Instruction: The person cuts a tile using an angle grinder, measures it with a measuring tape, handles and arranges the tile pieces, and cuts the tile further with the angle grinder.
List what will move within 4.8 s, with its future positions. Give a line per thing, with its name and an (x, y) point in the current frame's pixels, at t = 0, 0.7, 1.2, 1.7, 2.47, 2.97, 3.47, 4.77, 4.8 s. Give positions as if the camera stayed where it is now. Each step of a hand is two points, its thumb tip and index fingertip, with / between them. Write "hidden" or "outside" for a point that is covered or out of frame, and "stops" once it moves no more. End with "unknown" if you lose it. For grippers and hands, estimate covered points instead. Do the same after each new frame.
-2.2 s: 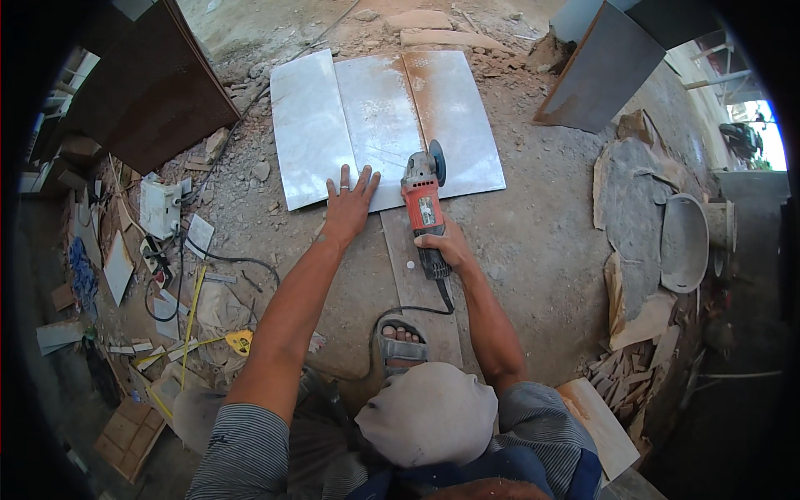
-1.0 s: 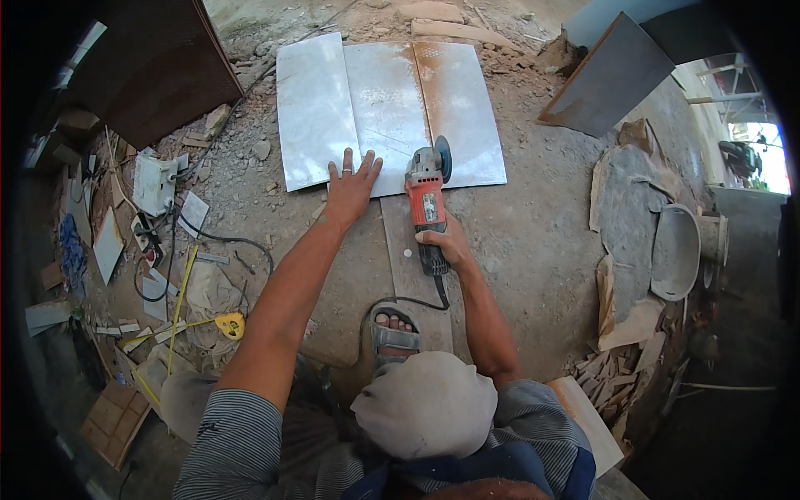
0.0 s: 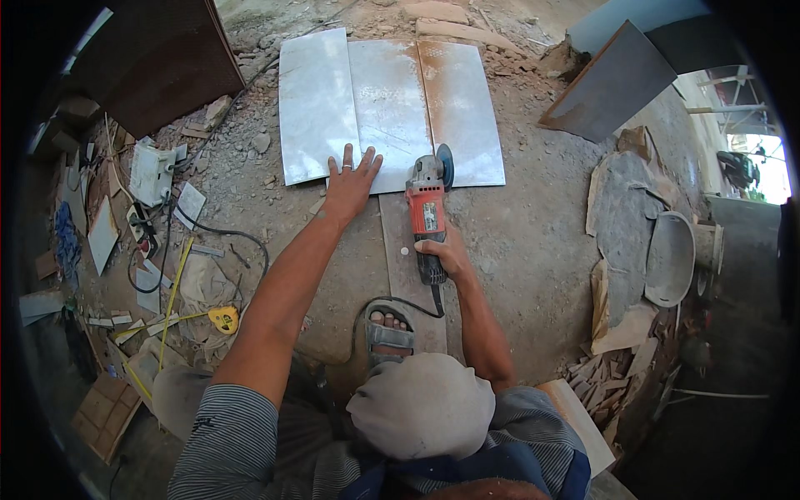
red angle grinder: (428, 211) (427, 203) (427, 207) (429, 213) (428, 211) (427, 217) (411, 195) (419, 211) (418, 211)
right hand: (420, 244)/(423, 224) (422, 237)/(425, 217) (421, 239)/(424, 219) (422, 248)/(425, 226) (422, 243)/(425, 224) (420, 251)/(425, 232) (402, 232)/(415, 204) (409, 245)/(418, 221) (409, 245)/(418, 221)

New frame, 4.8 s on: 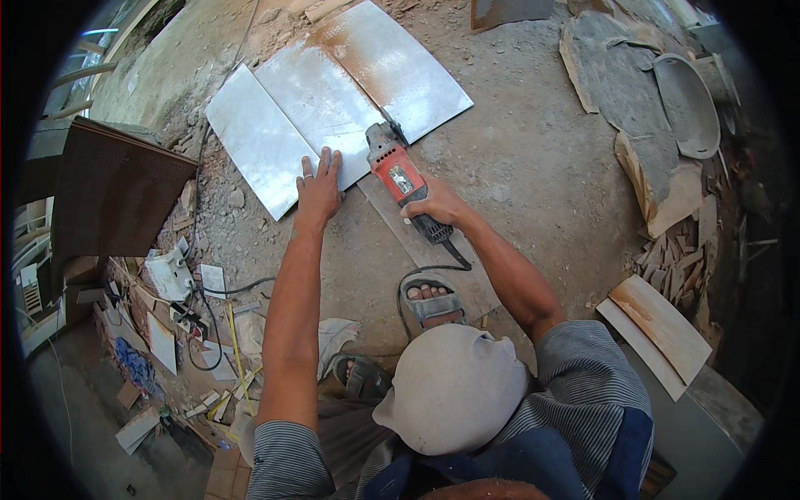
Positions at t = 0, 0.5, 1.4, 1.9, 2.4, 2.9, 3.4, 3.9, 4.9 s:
red angle grinder: (400, 177) (402, 180) (349, 175) (366, 187) (519, 175) (519, 175) (516, 169) (521, 170) (523, 163)
plain white rectangular tile: (260, 140) (260, 140) (260, 140) (260, 140) (260, 140) (260, 140) (256, 140) (248, 148) (235, 199)
right hand: (406, 214)/(407, 186) (409, 215)/(411, 189) (381, 208)/(366, 186) (383, 222)/(382, 198) (506, 204)/(533, 191) (502, 202)/(542, 184) (503, 207)/(541, 182) (509, 206)/(545, 182) (510, 200)/(543, 175)

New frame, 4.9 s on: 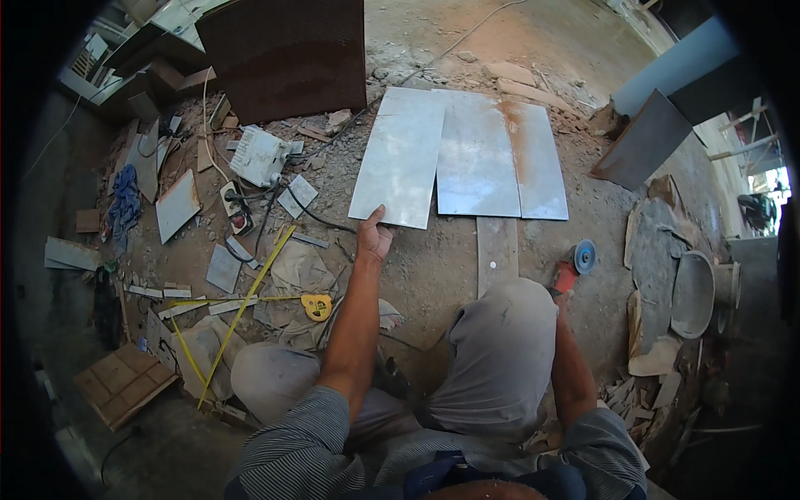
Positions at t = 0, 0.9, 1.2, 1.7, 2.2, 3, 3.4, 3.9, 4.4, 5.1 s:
plain white rectangular tile: (400, 156) (397, 179) stops
white tile strip with orange dust: (538, 160) (538, 160) (538, 160) (553, 171) (576, 166) (679, 401) (638, 436) (620, 435) (623, 431) (613, 441)
left hand: (383, 207)/(378, 195) (385, 230)/(385, 235) (384, 234)/(389, 240) (385, 245)/(382, 258) (400, 247)/(396, 241) (405, 235)/(404, 227) (404, 234)/(399, 227) (401, 241)/(395, 232) (403, 228)/(402, 223) (416, 236)/(411, 229)
right hand: (542, 299)/(572, 293) (531, 290)/(558, 276) (500, 224)/(504, 224) (526, 207)/(520, 218) (545, 160)/(546, 168) (698, 438)/(694, 437) (660, 471)/(656, 471) (635, 469)/(631, 468) (626, 456)/(628, 465) (626, 471)/(625, 482)

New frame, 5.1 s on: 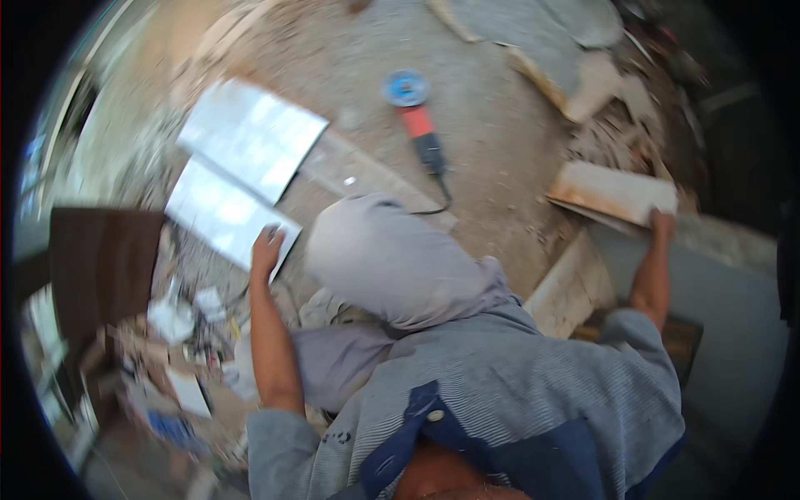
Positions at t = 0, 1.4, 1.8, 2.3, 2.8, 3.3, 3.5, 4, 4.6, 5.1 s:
white tile strip with orange dust: (612, 194) (601, 184) (604, 180) (602, 177) (593, 188) (592, 172) (594, 173) (597, 175) (613, 179) (606, 135)
left hand: (282, 230)/(278, 226) (289, 231)/(281, 226) (283, 226)/(276, 220) (278, 225)/(273, 219) (283, 223)/(277, 216) (287, 218)/(276, 208) (312, 220)/(299, 211) (333, 209)/(322, 197) (355, 220)/(346, 206) (354, 217)/(344, 202)
right hand: (652, 207)/(662, 214) (644, 202)/(653, 203) (649, 189)/(661, 185) (631, 177)/(635, 171) (618, 200)/(621, 189) (626, 175)/(633, 162) (626, 172)/(631, 162) (627, 182)/(630, 174) (629, 187)/(631, 183) (673, 150)/(671, 133)

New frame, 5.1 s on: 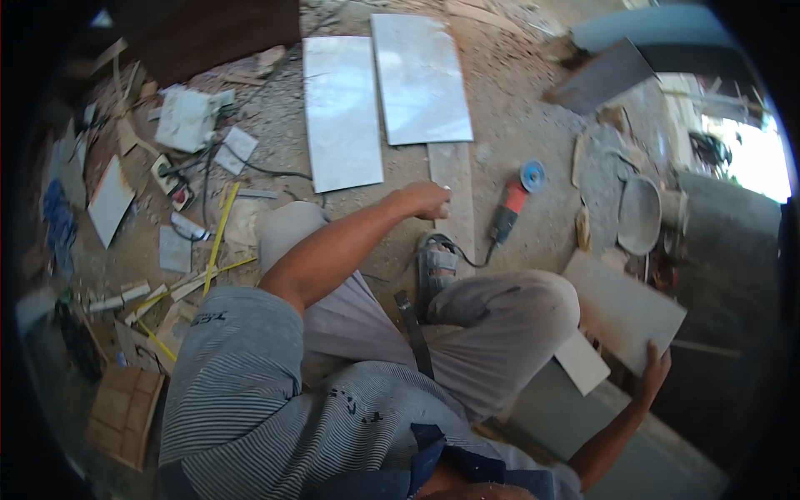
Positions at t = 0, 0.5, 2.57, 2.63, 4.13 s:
white tile strip with orange dust: (625, 310) (642, 279) (561, 347) (566, 342) hidden
left hand: (446, 217)/(442, 200) (447, 197)/(444, 182) (420, 231)/(415, 211) (421, 232)/(416, 212) (215, 257)/(208, 251)
right hand: (654, 340)/(655, 334) (690, 315)/(692, 304) (579, 357)/(587, 359) (572, 339)/(581, 336) (399, 211)/(395, 203)

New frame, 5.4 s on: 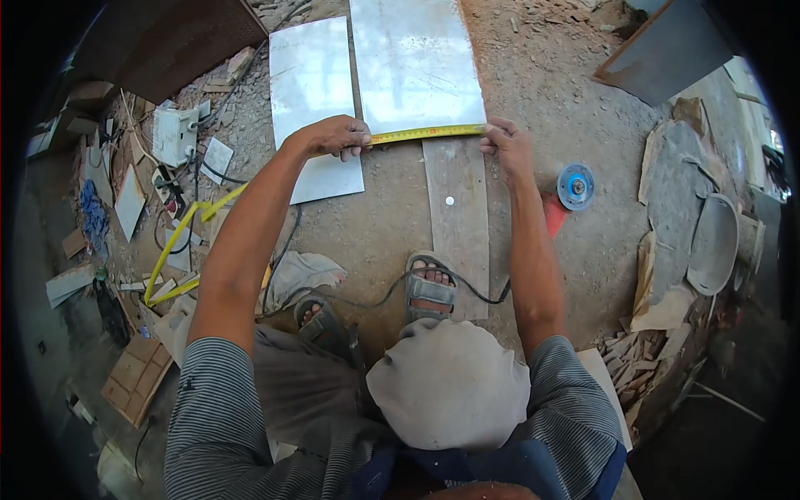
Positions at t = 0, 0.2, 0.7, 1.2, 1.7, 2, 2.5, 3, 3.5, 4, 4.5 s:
plain white rectangular tile: (312, 100) (312, 100) (312, 100) (312, 100) (312, 100) (312, 100) (312, 100) (314, 101) (294, 121) (162, 221) (128, 308)
yellow measuring tape: (264, 275) (232, 261) (241, 272) (247, 283) (263, 270) (255, 274) (258, 273) (258, 273) (258, 273) hidden hidden
left hand: (370, 140)/(361, 149) (373, 142)/(364, 152) (377, 140)/(370, 148) (356, 142)/(360, 141) (356, 168)/(349, 172) (247, 249)/(244, 242) (280, 198)/(277, 206) (296, 155)/(293, 168) (262, 133)/(283, 137) (154, 306)/(170, 264) (166, 412)/(134, 412)
right hand: (488, 126)/(488, 122) (491, 125)/(490, 122) (490, 127)/(491, 123) (487, 130)/(489, 127) (491, 152)/(489, 149) (421, 223)/(420, 217) (360, 190)/(373, 158) (347, 186)/(364, 154) (359, 135)/(364, 139) (125, 264)/(149, 211) (57, 346)/(69, 324)

